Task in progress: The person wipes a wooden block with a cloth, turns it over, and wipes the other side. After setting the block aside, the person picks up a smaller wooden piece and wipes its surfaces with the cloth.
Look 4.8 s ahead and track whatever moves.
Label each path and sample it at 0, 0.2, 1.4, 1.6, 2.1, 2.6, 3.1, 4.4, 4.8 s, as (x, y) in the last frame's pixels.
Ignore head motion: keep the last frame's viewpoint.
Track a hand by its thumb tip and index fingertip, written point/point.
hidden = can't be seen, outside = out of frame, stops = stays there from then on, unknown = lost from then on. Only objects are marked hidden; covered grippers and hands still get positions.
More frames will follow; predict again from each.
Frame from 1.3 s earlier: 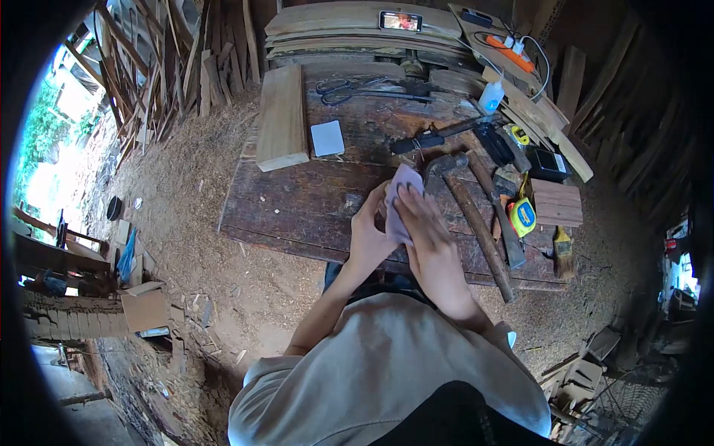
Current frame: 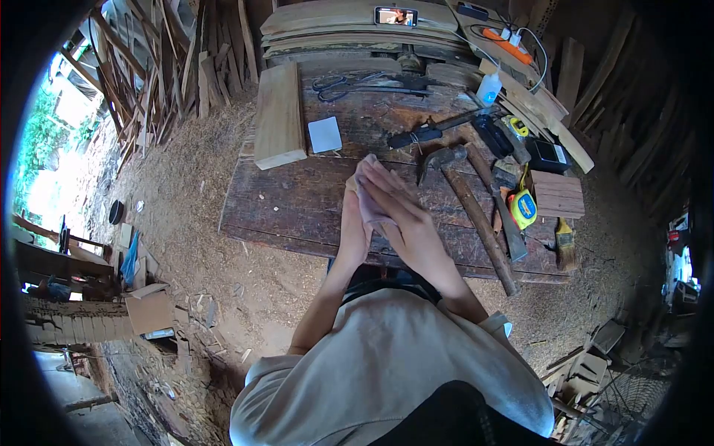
small wooden block: (356, 199) (351, 199) (358, 195) (368, 211) (369, 207) (357, 192) (362, 190) (359, 192) (354, 195)
left hand: (337, 193)/(361, 169) (330, 191)/(358, 174) (351, 196)/(358, 176) (364, 198)/(360, 174) (344, 191)/(357, 174) (335, 191)/(345, 166) (339, 197)/(347, 176) (340, 189)/(348, 165) (334, 189)/(350, 169)
right hand: (379, 222)/(366, 181) (376, 240)/(363, 205) (375, 227)/(364, 187) (377, 207)/(371, 161) (392, 217)/(378, 178) (355, 235)/(346, 195) (353, 231)/(341, 193) (359, 216)/(359, 176) (360, 213)/(360, 176)

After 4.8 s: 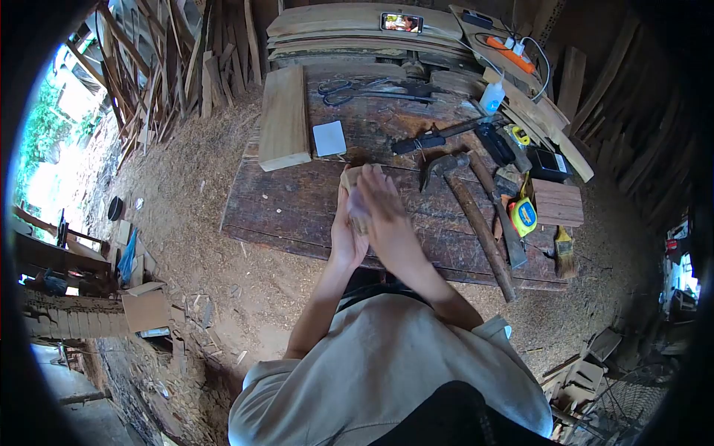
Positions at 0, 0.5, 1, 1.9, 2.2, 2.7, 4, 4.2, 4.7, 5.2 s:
small wooden block: (358, 200) (363, 191) (364, 193) (378, 209) (374, 203) (367, 203) (374, 213) (372, 210) (367, 203) (376, 212)
pale pink cloth: (364, 202) (370, 214) (366, 209) (372, 198) (376, 209) (382, 206) (374, 185) (365, 200) (365, 201) (373, 184)
left hand: (338, 192)/(355, 173) (337, 195)/(359, 177) (340, 196)/(361, 180) (356, 197)/(367, 180) (354, 190)/(362, 166) (347, 193)/(362, 173) (354, 192)/(359, 173) (346, 200)/(355, 185) (345, 199)/(355, 183) (352, 191)/(361, 172)
right hand: (364, 217)/(365, 180) (360, 233)/(356, 192) (365, 225)/(359, 187) (381, 216)/(367, 182) (386, 227)/(372, 191) (392, 223)/(375, 187) (388, 213)/(375, 182) (371, 237)/(358, 203) (381, 232)/(364, 202) (384, 209)/(371, 175)

